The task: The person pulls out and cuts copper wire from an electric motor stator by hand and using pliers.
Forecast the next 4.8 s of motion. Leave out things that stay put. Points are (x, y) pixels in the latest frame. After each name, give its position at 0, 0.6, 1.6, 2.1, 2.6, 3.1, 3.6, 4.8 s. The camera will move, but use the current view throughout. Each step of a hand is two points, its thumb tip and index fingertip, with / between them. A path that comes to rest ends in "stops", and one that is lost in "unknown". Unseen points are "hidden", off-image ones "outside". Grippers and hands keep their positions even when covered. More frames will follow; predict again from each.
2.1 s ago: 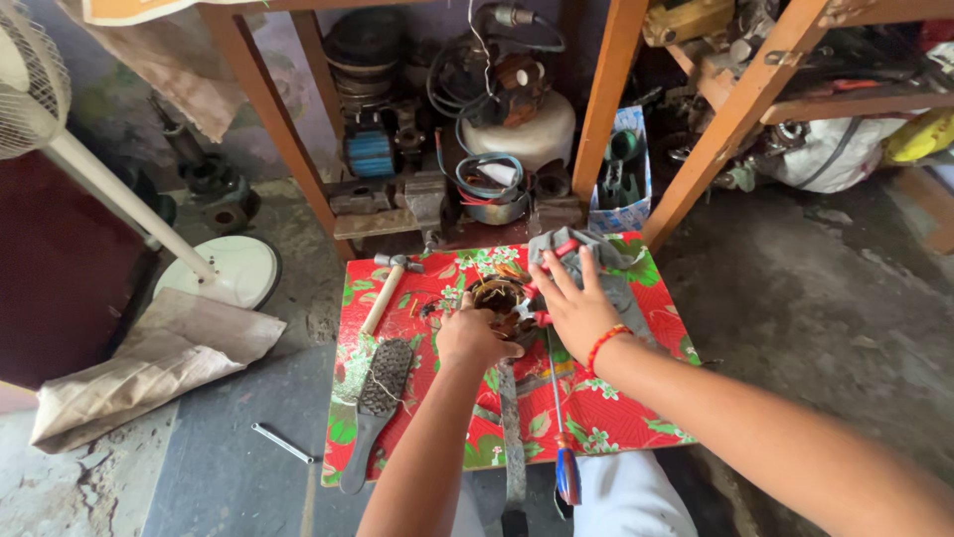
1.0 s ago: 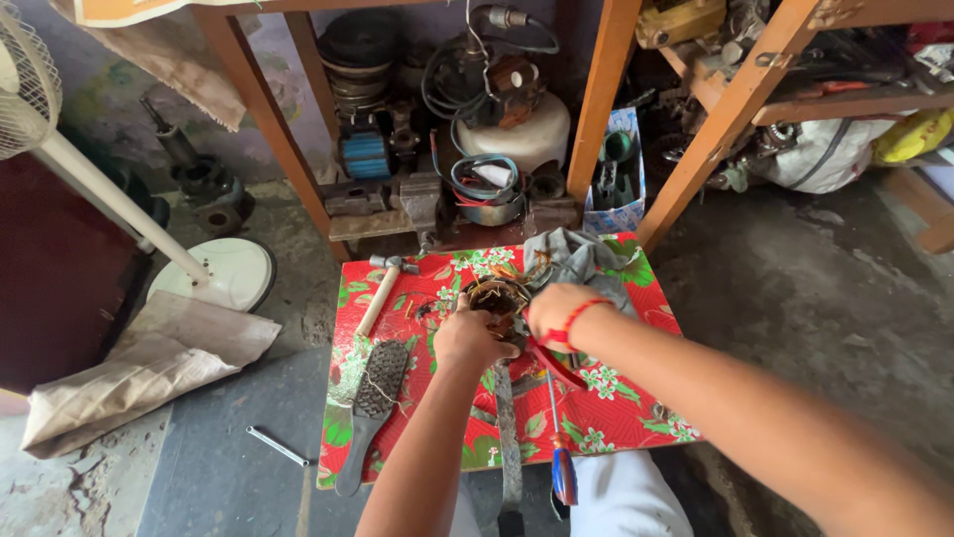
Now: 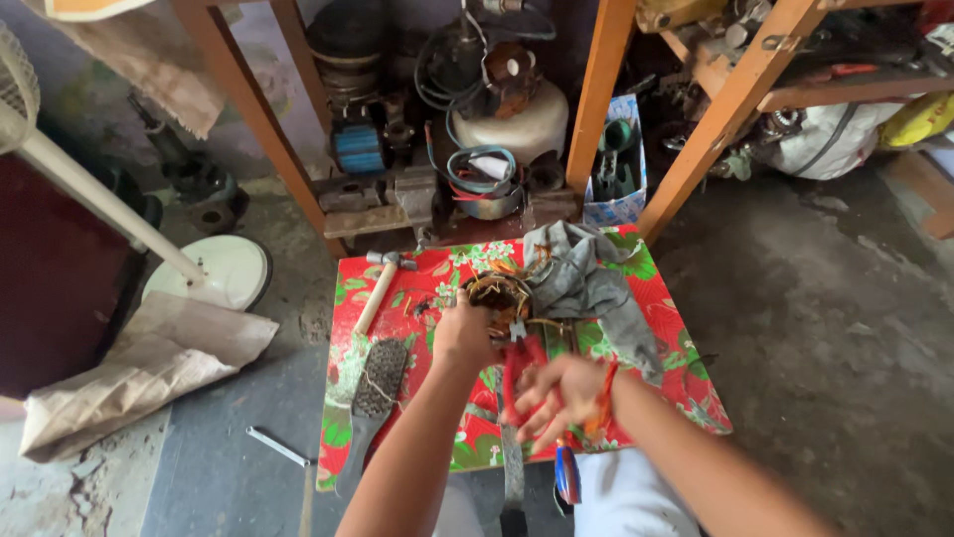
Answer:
red-handled cutting pliers: (520, 362) (540, 345) (528, 337) (540, 347) (538, 340) (540, 340) (526, 339) (577, 331)
left hand: (507, 361)/(489, 319) (513, 372)/(496, 314) (502, 373)/(482, 270) (498, 375)/(476, 272) stops
right hand: (541, 394)/(529, 391) (546, 344)/(531, 339) (536, 376)/(531, 349) (554, 372)/(560, 339) (553, 369)/(560, 327) (559, 339)/(521, 348) (532, 372)/(543, 353) (577, 331)/(583, 292)

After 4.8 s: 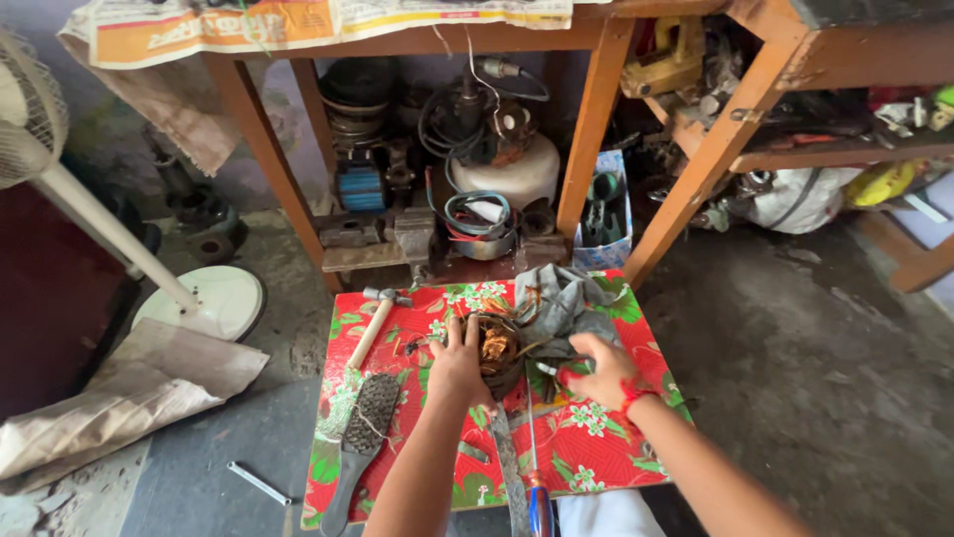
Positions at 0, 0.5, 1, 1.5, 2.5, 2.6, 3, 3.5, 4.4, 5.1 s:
red-handled cutting pliers: (566, 377) (561, 389) (556, 401) hidden hidden hidden hidden hidden hidden (571, 401)
bundle of copper wire: (496, 345) (493, 348) (487, 351) (480, 349) (510, 325) (506, 318) (493, 327) (492, 328) (493, 331) (506, 348)
left hand: (490, 417)/(468, 312) (489, 418)/(468, 316) (486, 419)/(465, 318) (517, 385)/(470, 312) (530, 347)/(492, 337) (515, 351)/(503, 340) (515, 359)/(502, 349) (507, 363)/(498, 358) (521, 357)/(510, 360) (518, 378)/(507, 351)
right hand: (567, 377)/(573, 339) (502, 353)/(498, 331) (499, 373)/(496, 351) (476, 367)/(469, 355) (502, 371)/(508, 359) (503, 371)/(509, 360) (502, 375)/(513, 367) (502, 377)/(519, 374) (511, 376)/(531, 354) (575, 437)/(584, 378)

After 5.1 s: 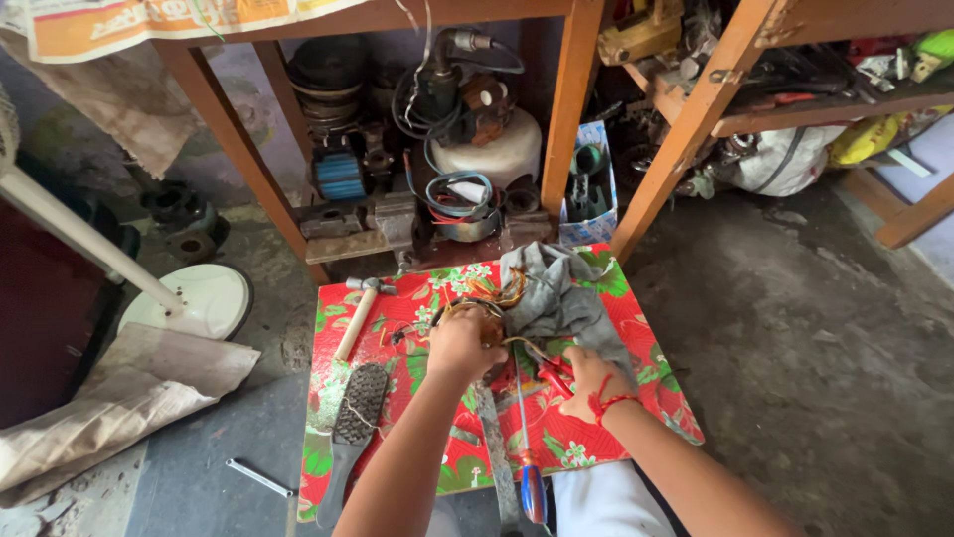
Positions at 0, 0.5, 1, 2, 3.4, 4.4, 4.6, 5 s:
red-handled cutting pliers: (553, 371) (525, 373) (510, 372) (513, 356) hidden hidden hidden hidden
left hand: (498, 353)/(486, 327) (490, 324)/(481, 325) (487, 333)/(483, 333) (481, 389)/(456, 296) (489, 345)/(467, 315) (457, 302)/(466, 322) (445, 280)/(453, 304) (479, 354)/(472, 321)
right hand: (559, 406)/(565, 347) (557, 404)/(515, 387) (527, 374)/(487, 378) (539, 381)/(539, 349) (489, 365)/(506, 322) (497, 378)/(505, 322) stops

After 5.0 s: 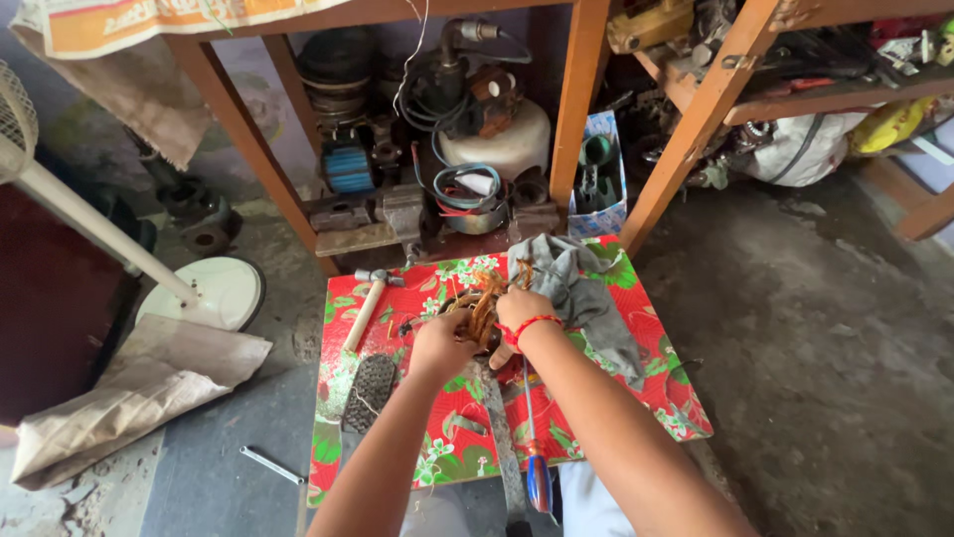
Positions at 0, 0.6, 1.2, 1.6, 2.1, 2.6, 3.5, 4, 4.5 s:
bundle of copper wire: (481, 312) (481, 307) (473, 308) (468, 304) (464, 288) (472, 286) (427, 317) (433, 324) (468, 301)
left hand: (480, 348)/(473, 315) (475, 345)/(447, 293) (492, 358)/(440, 296) (476, 355)/(468, 310) (484, 351)/(441, 292) (465, 330)/(423, 296) (484, 342)/(443, 306) (492, 342)/(444, 304) (496, 377)/(467, 319)
right hand: (499, 376)/(509, 315) (501, 367)/(511, 319) (490, 347)/(497, 316) (444, 330)/(482, 331) (448, 306)/(472, 316) (471, 292)/(471, 304) (424, 320)/(433, 323) (430, 327)/(441, 302) (469, 279)/(469, 301)

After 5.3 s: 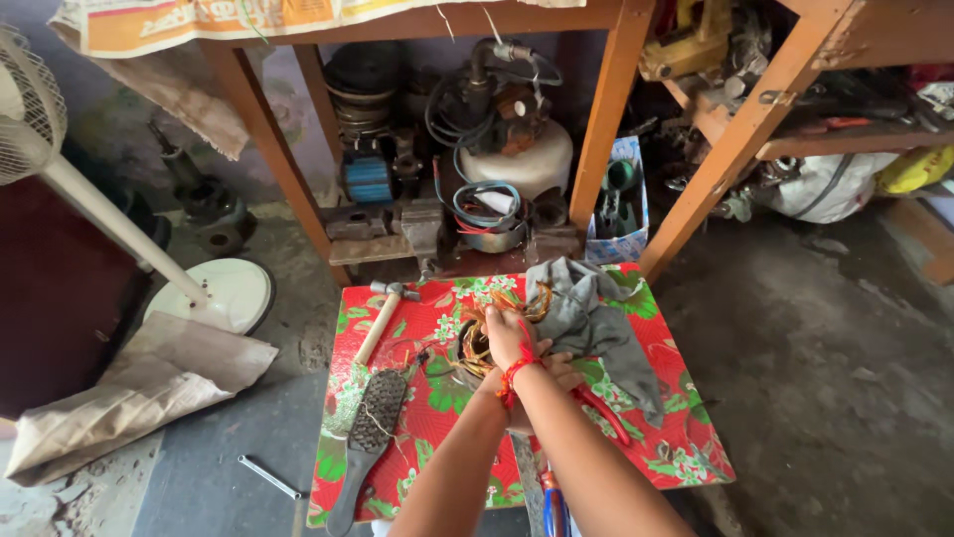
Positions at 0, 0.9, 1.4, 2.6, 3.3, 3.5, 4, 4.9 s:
bundle of copper wire: (479, 337) (513, 313) (474, 327) (477, 321) (487, 315) (501, 314) (498, 316) (500, 325)
left hand: (536, 361)/(542, 337) (543, 364)/(545, 340) (561, 390)/(569, 364) (502, 349)/(467, 323) (491, 349)/(469, 319) (508, 356)/(461, 320) (503, 353)/(463, 320) (522, 380)/(467, 319)
right hand: (490, 306)/(487, 330) (540, 311)/(532, 336) (461, 327)/(468, 346) (489, 310)/(491, 332) (459, 340)/(467, 340) (520, 304)/(511, 321) (518, 312)/(511, 337) (515, 305)/(500, 310)

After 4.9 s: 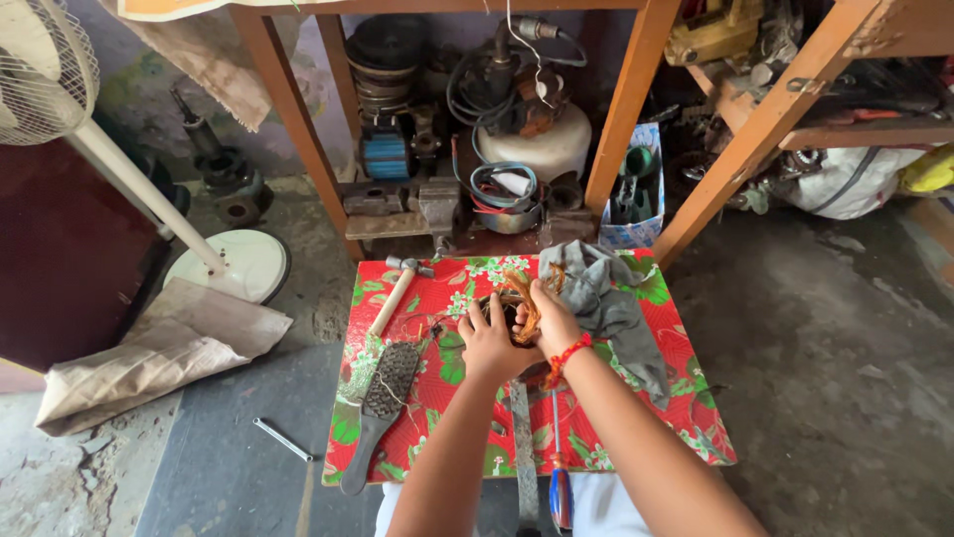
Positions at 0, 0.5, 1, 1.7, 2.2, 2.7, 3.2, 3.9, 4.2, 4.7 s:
bundle of copper wire: (523, 303) (517, 304) (500, 302) (505, 296) (507, 290) (514, 287) (511, 285) (497, 304) (508, 292) (522, 304)
left hand: (543, 358)/(491, 295) (540, 338)/(494, 296) (527, 336)/(490, 306) (522, 324)/(503, 323) (513, 301)/(510, 309) (525, 292)/(532, 306) (532, 288)/(527, 314) (513, 309)/(514, 302) (507, 304)/(503, 314) (500, 362)/(470, 306)
right hand: (539, 285)/(524, 288) (542, 328)/(538, 294) (516, 378)/(553, 312) (515, 369)/(545, 307) (500, 342)/(527, 292) (500, 337)/(528, 299) (498, 357)/(537, 297) (506, 350)/(540, 291) (498, 346)/(538, 287) (496, 332)/(533, 299)

